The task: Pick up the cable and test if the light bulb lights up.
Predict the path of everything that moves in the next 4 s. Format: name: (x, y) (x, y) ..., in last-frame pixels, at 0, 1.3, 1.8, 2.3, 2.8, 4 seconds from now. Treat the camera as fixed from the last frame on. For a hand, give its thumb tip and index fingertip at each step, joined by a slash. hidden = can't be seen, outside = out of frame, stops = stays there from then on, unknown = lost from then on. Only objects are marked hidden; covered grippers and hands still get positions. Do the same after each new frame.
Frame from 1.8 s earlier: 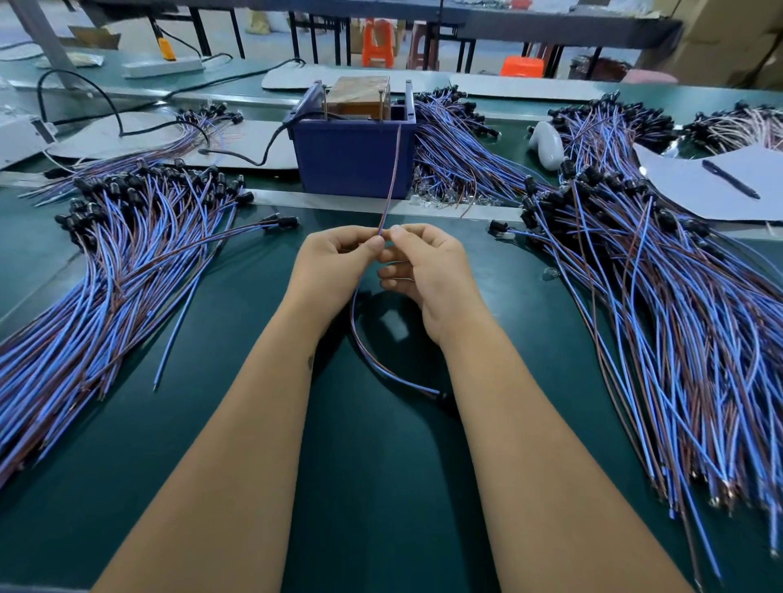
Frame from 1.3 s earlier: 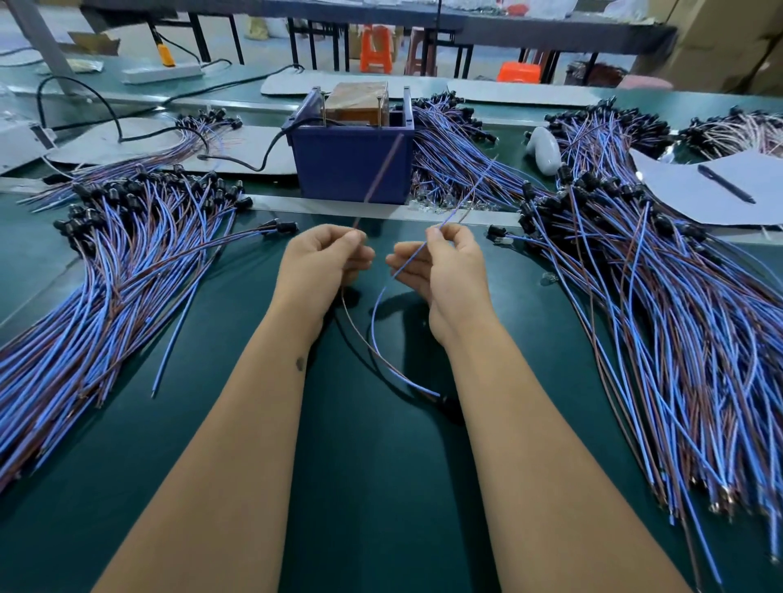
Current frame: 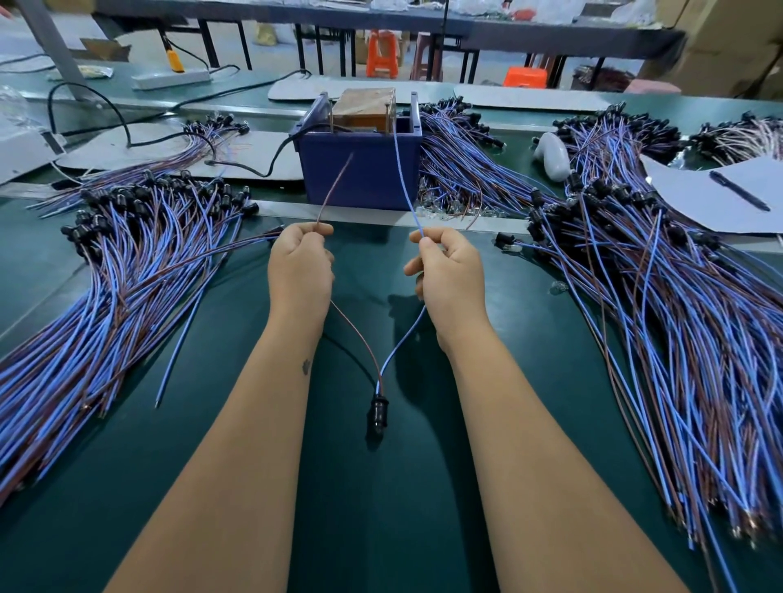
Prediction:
blue and brown cable with bulb: (414, 324) (409, 314) (409, 313) (405, 317) (393, 319) (533, 301)
left hand: (310, 250)/(331, 233) (292, 232)/(307, 217) (293, 233)/(307, 218) (341, 236)/(361, 236) (379, 237)/(392, 244) (516, 344)/(539, 334)
right hand: (426, 244)/(409, 240) (427, 240)/(416, 215) (433, 239)/(423, 214) (405, 242)/(401, 234) (371, 255)/(363, 255) (530, 234)/(514, 253)

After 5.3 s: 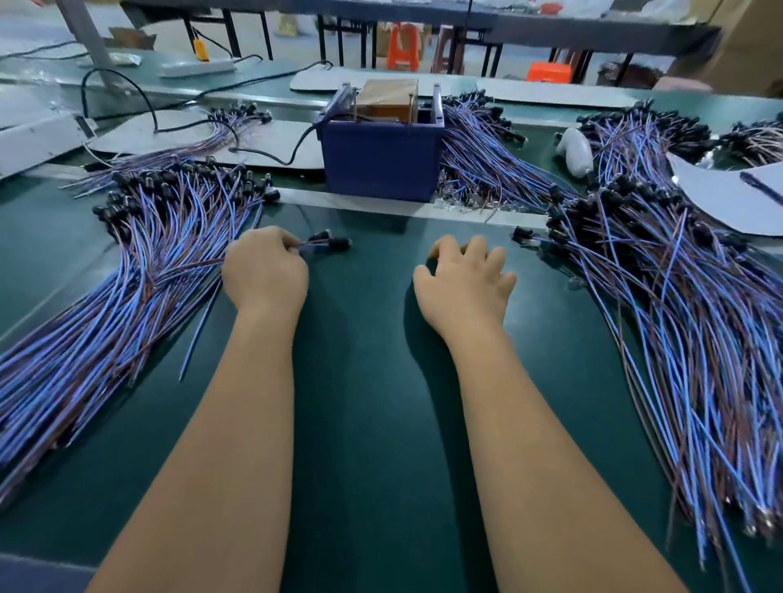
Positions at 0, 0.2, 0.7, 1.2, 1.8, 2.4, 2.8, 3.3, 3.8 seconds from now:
blue and brown cable with bulb: (214, 263) (276, 241) (319, 212) (448, 285) (470, 254) (454, 261) (418, 274) (362, 302) (350, 314)
blue and brown cable with bulb: (196, 267) (249, 248) (268, 222) (282, 239) stops
left hand: (281, 247)/(292, 238) (353, 230)/(364, 222) (341, 202)/(368, 200) (445, 260)/(434, 306) (410, 248)/(426, 246) (430, 240)/(427, 250) (399, 232)/(413, 234) (343, 219)/(359, 226) (336, 223)/(355, 227)
right hand: (431, 263)/(439, 258) (447, 240)/(447, 228) (457, 218)/(441, 214) (454, 227)/(436, 229) (470, 226)/(465, 209) (446, 226)/(444, 219) (401, 256)/(403, 251) (443, 242)/(434, 229) (469, 225)/(452, 227)

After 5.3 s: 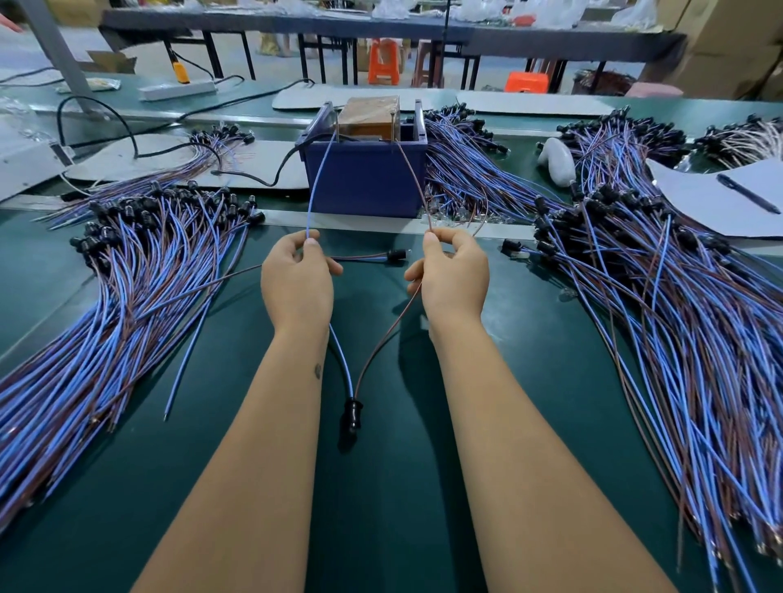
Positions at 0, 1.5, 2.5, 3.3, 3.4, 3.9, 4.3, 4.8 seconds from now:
left hand: (303, 241)/(316, 233) (319, 251)/(337, 250) (321, 249)/(339, 247) (324, 252)/(344, 248) (319, 249)/(339, 246) (305, 252)/(329, 252) (300, 242)/(321, 241) (301, 246)/(311, 231)
right hand: (433, 235)/(424, 234) (427, 239)/(416, 234) (429, 236)/(419, 231) (434, 238)/(423, 236) (433, 238)/(420, 236) (428, 237)/(416, 231) (420, 235)/(408, 232) (414, 237)/(403, 233)

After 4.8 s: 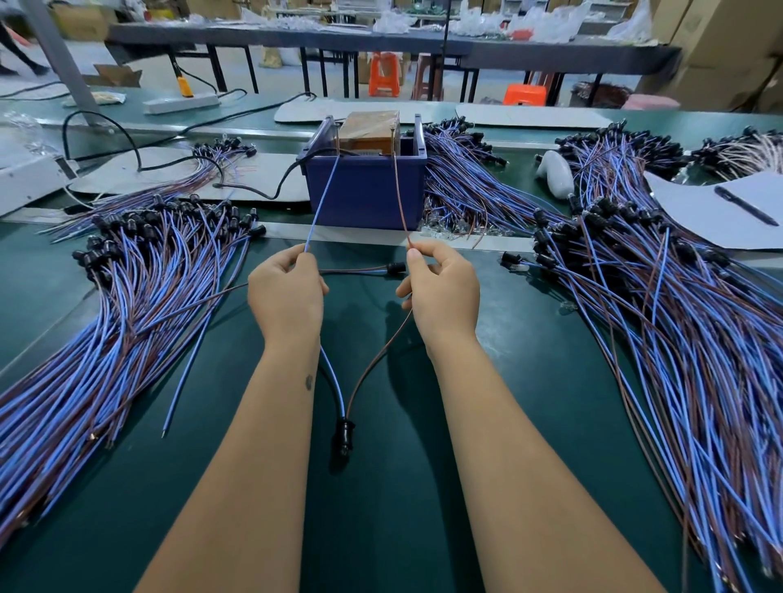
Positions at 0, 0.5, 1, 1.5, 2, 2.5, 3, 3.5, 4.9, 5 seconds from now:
blue and brown cable with bulb: (323, 352) (321, 353) (321, 349) (323, 347) (325, 347) (329, 349) (328, 344) (330, 349) (330, 327) (330, 326)
left hand: (301, 260)/(311, 244) (296, 258)/(308, 245) (288, 259)/(303, 246) (297, 256)/(306, 238) (295, 249)/(305, 224) (308, 246)/(318, 222) (294, 247)/(303, 222) (313, 258)/(325, 239) (302, 260)/(314, 240) (301, 259)/(313, 240)
right hand: (413, 250)/(402, 246) (417, 252)/(405, 247) (428, 250)/(416, 242) (425, 249)/(415, 242) (425, 249)/(414, 244) (425, 250)/(414, 244) (436, 247)/(425, 243) (426, 248)/(415, 242) (451, 245)/(439, 242) (450, 243)/(436, 241)

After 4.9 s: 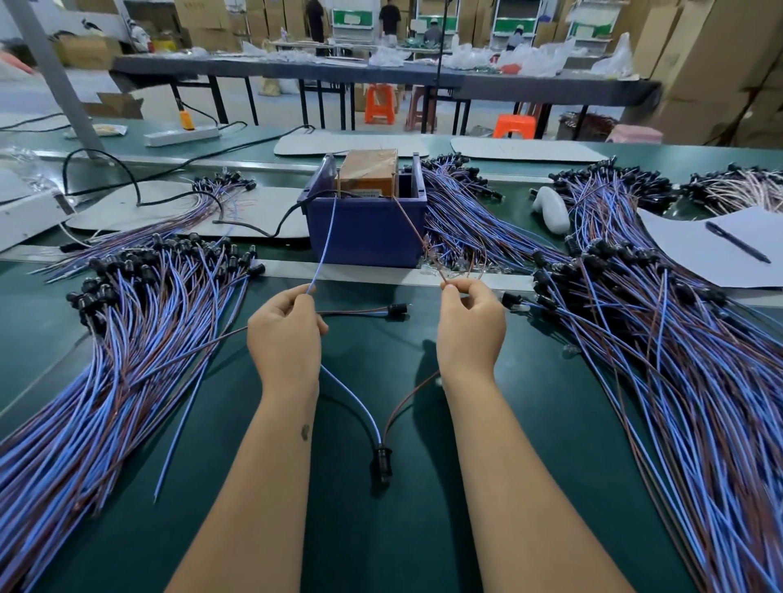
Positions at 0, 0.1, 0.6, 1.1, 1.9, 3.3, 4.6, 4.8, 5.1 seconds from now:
blue and brown cable with bulb: (330, 374) (330, 373) (329, 377) (323, 374) (318, 375) (384, 278) hidden hidden hidden
blue and brown cable with bulb: (245, 329) (245, 329) (245, 329) (245, 329) (245, 329) (245, 329) (245, 329) (261, 331) (342, 354)
left hand: (302, 305)/(314, 284) (301, 304)/(313, 284) (298, 299)/(315, 285) (289, 297)/(300, 279) (279, 299)/(293, 279) (322, 279)/(317, 286) (307, 310)/(326, 337) (323, 308)/(327, 313) (335, 312)/(362, 293)
right hand: (453, 289)/(440, 287) (451, 287)/(437, 286) (454, 287)/(441, 285) (446, 286)/(431, 285) (426, 286)/(412, 284) (431, 265)/(404, 264) (348, 321)/(343, 293) (367, 332)/(362, 325) (353, 337)/(363, 365)

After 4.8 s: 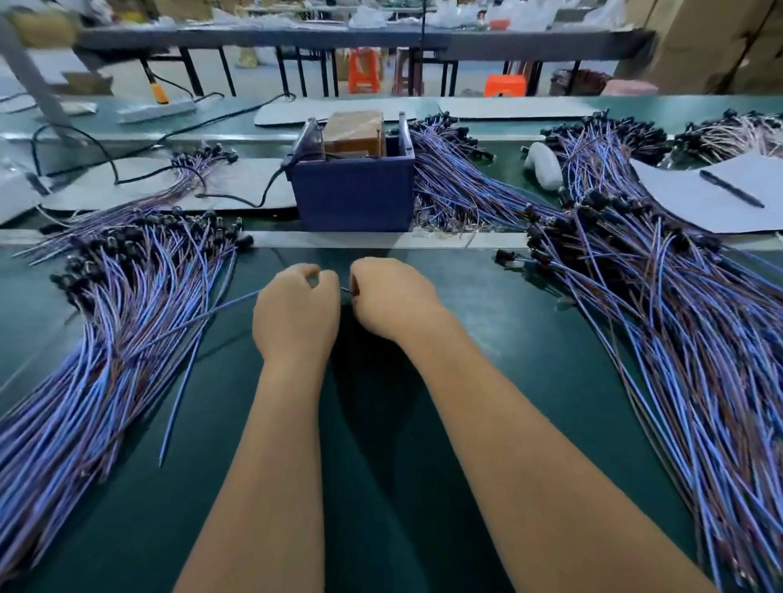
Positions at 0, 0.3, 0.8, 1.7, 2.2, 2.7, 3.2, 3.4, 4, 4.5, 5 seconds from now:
blue and brown cable with bulb: (253, 295) (338, 313) (390, 328) (395, 317) (347, 335) (348, 336) (343, 334) (341, 335) (343, 332) (346, 334) (376, 314)
left hand: (316, 273)/(321, 279) (329, 276)/(354, 256) (394, 318)/(430, 323) (376, 267)/(386, 260) (311, 253)/(326, 252) (311, 271)/(326, 245) (305, 273)/(326, 248) (300, 273)/(323, 254) (304, 268)/(316, 233) (312, 270)/(330, 236) (373, 256)/(391, 251)
right hand: (363, 295)/(357, 290) (348, 297)/(359, 324) (389, 265)/(388, 272) (382, 271)/(376, 271) (414, 247)/(404, 255) (438, 241)/(421, 249) (429, 243)/(414, 245) (426, 244)/(411, 247) (422, 243)/(408, 245) (421, 245)/(407, 246) (392, 253)/(382, 257)

